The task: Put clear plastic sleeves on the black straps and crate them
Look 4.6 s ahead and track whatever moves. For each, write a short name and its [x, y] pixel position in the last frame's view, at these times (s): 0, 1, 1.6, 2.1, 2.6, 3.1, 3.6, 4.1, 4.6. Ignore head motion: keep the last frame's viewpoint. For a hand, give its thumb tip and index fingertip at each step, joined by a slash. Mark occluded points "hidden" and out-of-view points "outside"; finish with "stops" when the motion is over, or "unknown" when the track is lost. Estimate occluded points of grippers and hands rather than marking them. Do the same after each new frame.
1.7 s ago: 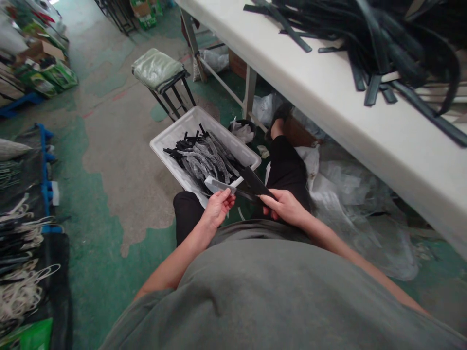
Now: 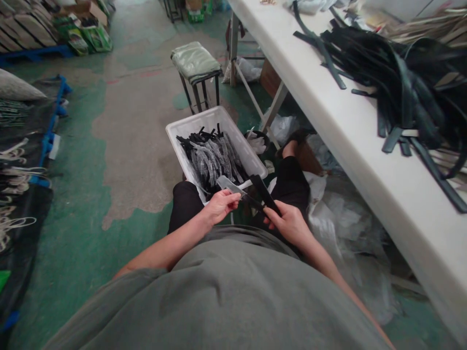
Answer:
black strap: [250, 199] [252, 209] [229, 192] [251, 234] [257, 230] [255, 215] [251, 217] [220, 155] hidden
black strap: [264, 193] [258, 195] [282, 210] [306, 157] [319, 161] [271, 174] [330, 176] [290, 224] [370, 242]
clear plastic sleeve: [231, 186] [241, 194] [231, 194] [251, 234] [257, 230] [255, 215] [247, 217] [223, 165] hidden
left hand: [244, 196]/[236, 198] [249, 200]/[245, 199] [205, 148]/[209, 148] [252, 201]/[252, 203] [250, 207]/[250, 210] [266, 199]/[266, 200] [240, 205]/[240, 207] [199, 130]/[201, 128] [226, 187]/[231, 187]
right hand: [262, 207]/[264, 214] [257, 209]/[254, 201] [278, 219]/[275, 224] [299, 169]/[285, 163] [304, 173]/[293, 172] [267, 189]/[262, 190] [313, 187]/[305, 182] [289, 237]/[282, 228] [357, 240]/[354, 243]

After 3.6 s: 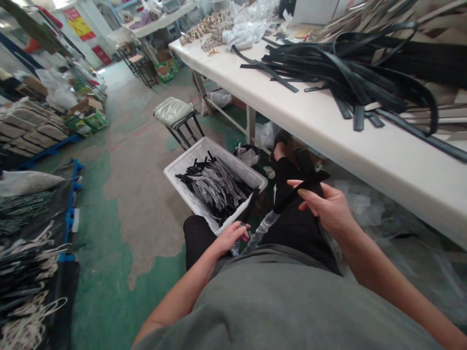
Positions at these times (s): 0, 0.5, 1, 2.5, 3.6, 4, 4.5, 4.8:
black strap: [257, 236] [214, 182] hidden hidden hidden hidden hidden hidden
black strap: [309, 175] [298, 232] [396, 224] [272, 156] [251, 181] [252, 182] [250, 193] [255, 185]
clear plastic sleeve: [257, 236] [220, 190] hidden hidden hidden hidden hidden hidden
clear plastic sleeve: hidden hidden hidden [254, 191] [249, 206] [240, 217] [240, 218] [247, 213]
left hand: [246, 226]/[247, 227] [187, 168]/[189, 166] [230, 211]/[235, 209] [242, 218]/[244, 216] [246, 208]/[246, 198] [246, 209]/[246, 215] [249, 216]/[245, 218] [257, 222]/[250, 224]
right hand: [298, 191]/[292, 186] [300, 247]/[291, 238] [381, 226]/[380, 229] [270, 173]/[271, 175] [253, 199]/[256, 199] [255, 196]/[253, 195] [246, 206]/[249, 212] [250, 199]/[251, 201]

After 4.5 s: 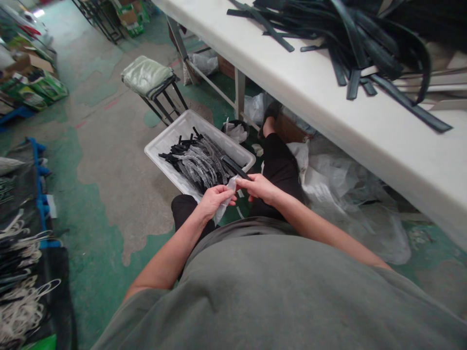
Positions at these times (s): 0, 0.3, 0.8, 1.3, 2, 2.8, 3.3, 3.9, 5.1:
black strap: [237, 169] [242, 159] [248, 149] [252, 142] [244, 141] [250, 130] [231, 165] [235, 193] [237, 194]
clear plastic sleeve: [227, 194] [233, 189] [239, 188] [242, 174] [236, 190] [242, 184] [214, 176] [196, 181] [203, 182]
left hand: [236, 191]/[232, 195] [243, 197]/[237, 200] [239, 190]/[242, 183] [240, 195]/[238, 192] [244, 186]/[244, 182] [245, 214]/[245, 215] [211, 191]/[212, 195] [203, 178]/[205, 183] [212, 183]/[210, 188]
right hand: [233, 182]/[236, 188] [236, 175]/[238, 177] [241, 166]/[241, 167] [244, 158]/[244, 160] [236, 159]/[238, 161] [238, 147]/[241, 149] [238, 169]/[238, 181] [240, 200]/[247, 206] [241, 200]/[247, 205]

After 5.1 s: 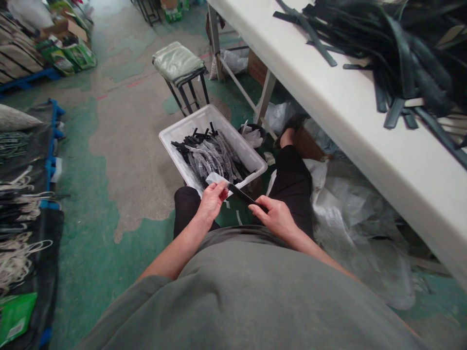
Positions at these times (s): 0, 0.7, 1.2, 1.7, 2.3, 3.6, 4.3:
black strap: [241, 193] [239, 195] [244, 195] [235, 186] [236, 188] [248, 193] [221, 191]
black strap: [248, 199] [246, 200] [256, 200] [244, 191] [250, 194] [256, 194] [280, 223]
clear plastic sleeve: [216, 179] [223, 182] [208, 178] [214, 170] [218, 176] [235, 189] [217, 189]
left hand: [226, 182]/[221, 186] [234, 189]/[230, 193] [221, 183]/[217, 189] [238, 190]/[234, 190] [240, 192]/[236, 192] [255, 204]/[252, 201] [181, 152]/[186, 151]
right hand: [251, 206]/[256, 212] [251, 205]/[253, 215] [265, 211]/[265, 214] [239, 198]/[240, 194] [253, 201]/[257, 210] [254, 199]/[247, 185] [269, 222]/[267, 227]

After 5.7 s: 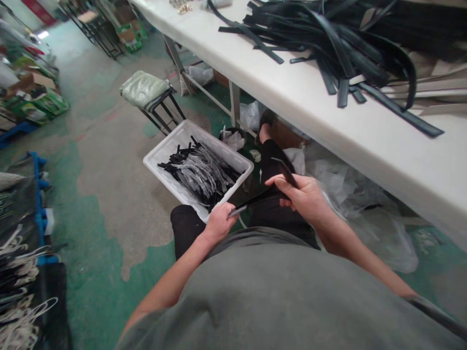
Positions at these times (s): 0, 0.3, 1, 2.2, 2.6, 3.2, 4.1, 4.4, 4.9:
black strap: [247, 204] [231, 230] hidden hidden hidden hidden hidden hidden hidden
black strap: [287, 174] [299, 173] [330, 204] [374, 205] [264, 173] [239, 155] [223, 157] [229, 193] [226, 201]
clear plastic sleeve: [236, 212] [231, 230] hidden hidden hidden hidden hidden hidden hidden
clear plastic sleeve: hidden hidden hidden [358, 182] [272, 187] [227, 193] [224, 187] [214, 203] [211, 199]
left hand: [237, 216]/[237, 214] [231, 206]/[232, 210] [213, 181]/[214, 181] unknown
right hand: [274, 177]/[266, 183] [287, 178]/[280, 176] [330, 207]/[322, 203] [356, 173]/[352, 182] [266, 180]/[275, 188] [242, 161]/[246, 162] [226, 164]/[230, 162] [234, 186]/[243, 194] [235, 201]/[243, 205]

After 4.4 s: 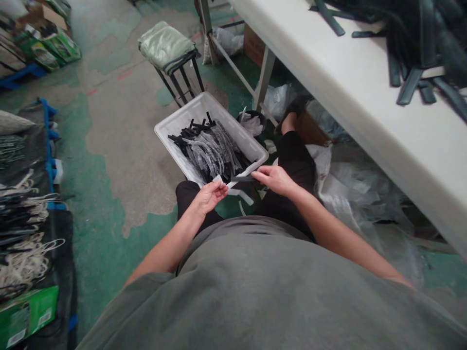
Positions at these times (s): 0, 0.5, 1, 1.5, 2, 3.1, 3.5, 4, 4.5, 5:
black strap: [244, 178] [241, 186] [248, 187] [248, 183] [236, 177] [284, 192] [254, 187] [230, 189] [252, 223] [255, 183]
clear plastic sleeve: [226, 185] [224, 181] [227, 183] [214, 175] [220, 172] [228, 173] [236, 176] [230, 189] [252, 223] [254, 206]
left hand: [221, 180]/[220, 184] [224, 177]/[225, 181] [234, 182]/[233, 187] [232, 179]/[230, 184] [235, 178]/[235, 184] [233, 173]/[231, 180] [251, 186]/[250, 184] [194, 145]/[199, 144] [247, 188]/[250, 188] [263, 186]/[266, 175]
right hand: [252, 172]/[258, 182] [252, 187]/[259, 193] [254, 192]/[251, 184] [258, 185]/[249, 172] [255, 179]/[247, 164] [326, 218]/[303, 218] [265, 194]/[254, 197] [272, 217]/[273, 229] [278, 135]/[264, 142] [261, 177]/[249, 182]

